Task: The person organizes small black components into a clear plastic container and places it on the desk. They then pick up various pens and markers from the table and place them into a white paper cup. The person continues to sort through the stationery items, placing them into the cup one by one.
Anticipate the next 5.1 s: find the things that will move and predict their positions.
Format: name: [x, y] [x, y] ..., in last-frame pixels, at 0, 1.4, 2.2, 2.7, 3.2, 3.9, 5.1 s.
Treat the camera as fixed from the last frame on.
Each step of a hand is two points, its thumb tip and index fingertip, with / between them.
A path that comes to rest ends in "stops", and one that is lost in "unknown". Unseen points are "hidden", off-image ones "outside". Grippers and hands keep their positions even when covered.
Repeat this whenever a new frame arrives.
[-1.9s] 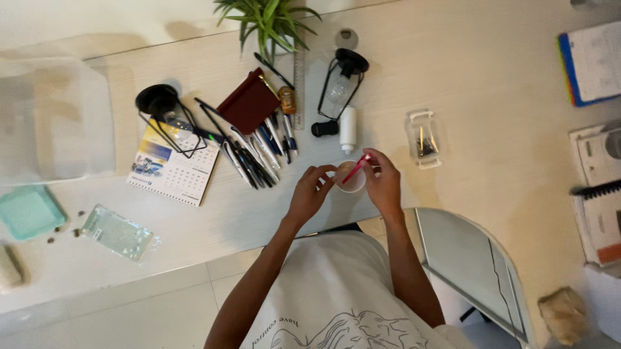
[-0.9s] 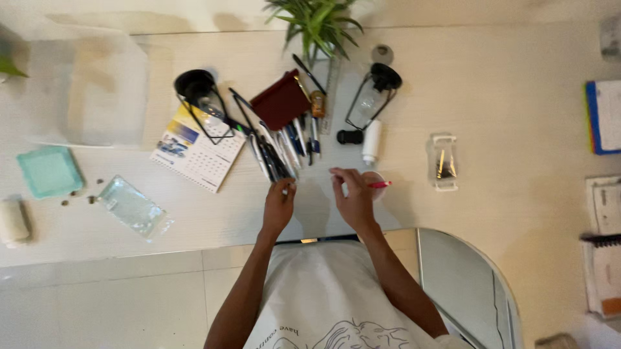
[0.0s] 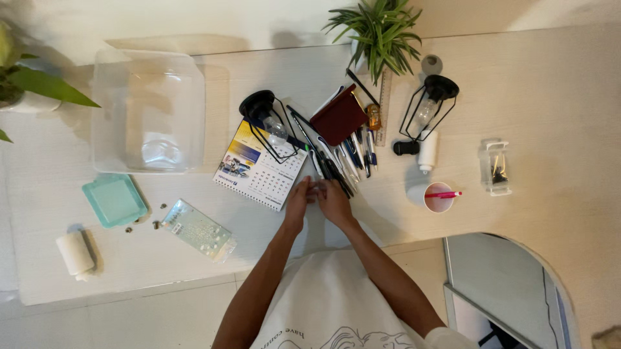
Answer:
green-tipped pen: [314, 163] [426, 180] [452, 189] [446, 177] stops
white pen with blue grip: [320, 171] [320, 171] [320, 171] [320, 171] [320, 171] [322, 169] [377, 175]
left hand: [305, 178]/[315, 180] [406, 190]/[401, 185] [437, 206]/[433, 196] [431, 204]/[427, 194] [367, 199]/[362, 191] [322, 188]/[321, 182] [372, 193]/[371, 186]
right hand: [320, 191]/[320, 181] [417, 183]/[416, 182] [457, 189]/[455, 180] [458, 188]/[457, 179] [390, 198]/[387, 190] [333, 193]/[331, 179] [378, 187]/[379, 177]

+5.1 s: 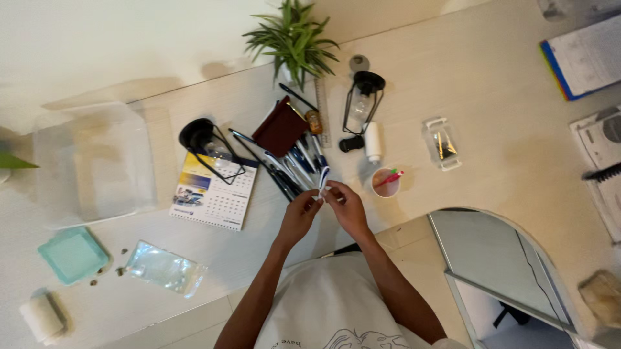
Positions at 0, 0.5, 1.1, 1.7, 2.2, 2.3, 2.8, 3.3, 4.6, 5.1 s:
white pen with blue grip: [323, 182] [399, 187] [403, 184] [395, 179] [395, 174] stops
white pen with dark grip: [300, 172] [300, 172] [300, 172] [300, 172] [300, 172] [300, 172] [300, 172] [302, 174] [320, 183] [350, 187]
left hand: [320, 201]/[319, 194] [374, 204]/[372, 188] [387, 204]/[384, 202] [387, 198]/[382, 193] [324, 200]/[318, 197] [312, 204]/[306, 201] [297, 209]/[291, 193] [299, 211]/[293, 198] [310, 170]/[318, 171] [343, 174]/[350, 176]
right hand: [324, 193]/[325, 183] [396, 188]/[400, 184] [402, 185]/[405, 179] [403, 177]/[403, 169] [351, 187]/[349, 180] [338, 193]/[334, 186] [306, 207]/[305, 189] [313, 193]/[316, 187] [336, 200]/[335, 194] [362, 202]/[361, 196]

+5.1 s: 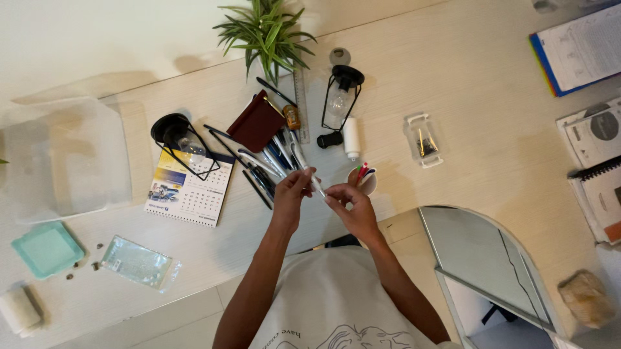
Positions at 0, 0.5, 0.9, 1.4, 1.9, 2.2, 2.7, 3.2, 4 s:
white pen with dark grip: [316, 184] [353, 177] [379, 175] [361, 183] [363, 174] [369, 170] stops
gray and black pen: hidden [276, 183] [276, 183] [276, 183] [276, 183] [276, 183] [276, 183] [255, 176] [249, 184]
left hand: [307, 171]/[316, 173] [353, 194]/[353, 187] [347, 187]/[345, 182] [351, 195]/[351, 191] [347, 191]/[346, 183] [320, 196]/[317, 190] [275, 208]/[271, 199] [270, 208]/[268, 193] [269, 199]/[268, 193]
right hand: [327, 199]/[327, 193] [358, 178]/[362, 158] [384, 170]/[398, 154] [363, 185]/[370, 173] [370, 179]/[377, 163] [343, 189]/[342, 181] [291, 205]/[289, 189] [277, 195]/[280, 186] [278, 198]/[280, 194]

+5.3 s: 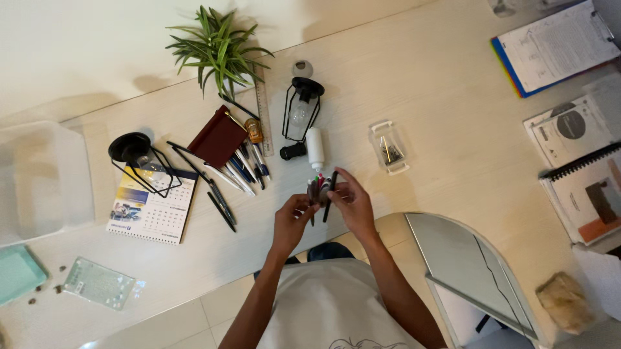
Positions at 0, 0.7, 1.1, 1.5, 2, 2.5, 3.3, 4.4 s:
gray and black pen: [311, 202] [311, 201] [317, 202] [327, 189] [338, 180] [334, 189] [327, 179] [327, 179]
slim black pen: [221, 211] [221, 211] [221, 211] [221, 211] [221, 211] [221, 211] [221, 211] [240, 219]
dark gray pen with black cap: [221, 200] [221, 200] [221, 200] [221, 200] [221, 200] [221, 200] [221, 200] [239, 204]
left hand: [317, 206]/[310, 199] [316, 205]/[311, 198] [320, 206]/[317, 199] [319, 206]/[318, 201] [314, 204]/[313, 200] [314, 204]/[313, 200] [252, 225]/[250, 222] [239, 234]/[243, 224]
right hand: [328, 195]/[336, 168] [339, 188]/[340, 179] [330, 191]/[330, 181] [334, 185]/[336, 174] [341, 179]/[346, 164] [337, 182]/[335, 176] [270, 202]/[266, 197] [249, 223]/[252, 213]

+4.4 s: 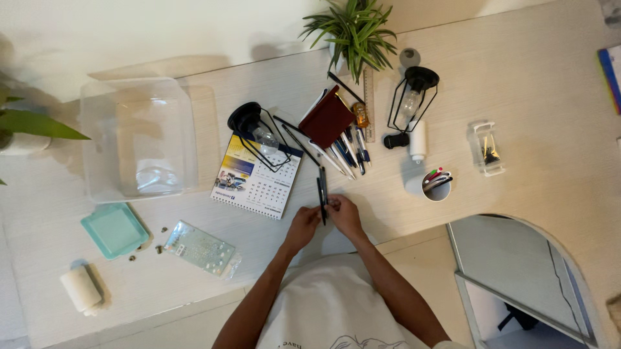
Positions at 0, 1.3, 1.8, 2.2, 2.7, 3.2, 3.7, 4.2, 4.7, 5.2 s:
slim black pen: [321, 202] [350, 197] [419, 184] [443, 184] [441, 180] [443, 181] [439, 177] stops
dark gray pen with black cap: [323, 186] [374, 195] [472, 179] [482, 181] [467, 181] [468, 180] [455, 190] stops
clear pen with black tip: hidden [328, 193] [328, 193] [328, 193] [328, 193] [328, 193] [328, 193] [328, 193] [329, 214] [312, 210]
left hand: [318, 216]/[321, 207] [353, 198]/[351, 198] [426, 188]/[420, 185] [450, 190]/[447, 184] [445, 188]/[441, 178] [441, 184]/[438, 178] [426, 190]/[421, 184] [349, 210]/[343, 207] [316, 226]/[309, 216] [314, 224]/[309, 212]
right hand: [326, 207]/[329, 197] [367, 219]/[380, 179] [448, 201]/[488, 166] [468, 186]/[467, 182] [463, 185]/[459, 178] [464, 184]/[460, 177] [469, 181]/[469, 168] [408, 195]/[403, 188] [342, 222]/[339, 213] [325, 223]/[324, 217]

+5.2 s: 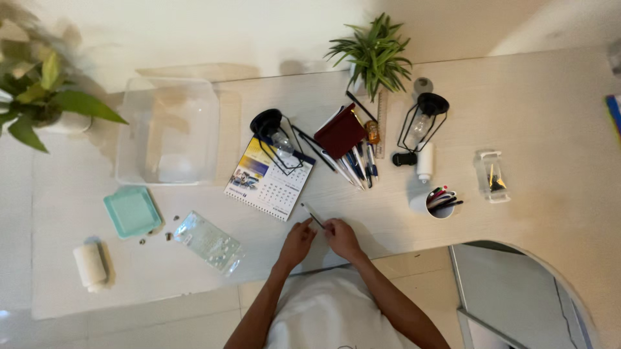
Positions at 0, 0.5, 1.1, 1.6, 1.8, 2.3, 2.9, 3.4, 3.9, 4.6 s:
clear pen with black tip: [314, 216] [339, 217] [416, 225] [469, 209] [464, 206] [450, 201] hidden hidden hidden hidden
thin black pencil: [317, 152] [317, 152] [317, 152] [317, 152] [317, 152] [317, 152] [317, 152] [317, 152] [312, 165] [322, 180]
left hand: [315, 230]/[312, 219] [337, 218]/[334, 215] [407, 230]/[405, 226] [427, 220]/[424, 213] [428, 218]/[424, 211] [424, 210]/[420, 206] [374, 205]/[371, 201] [328, 203]/[324, 192] [317, 196]/[315, 188] [328, 196]/[321, 187]
right hand: [326, 231]/[325, 225] [344, 231]/[342, 220] [414, 222]/[416, 214] [469, 207]/[476, 196] [463, 205]/[467, 195] [448, 201]/[448, 191] [405, 196]/[402, 191] [340, 198]/[337, 188] [326, 190]/[328, 174] [335, 199]/[338, 197]

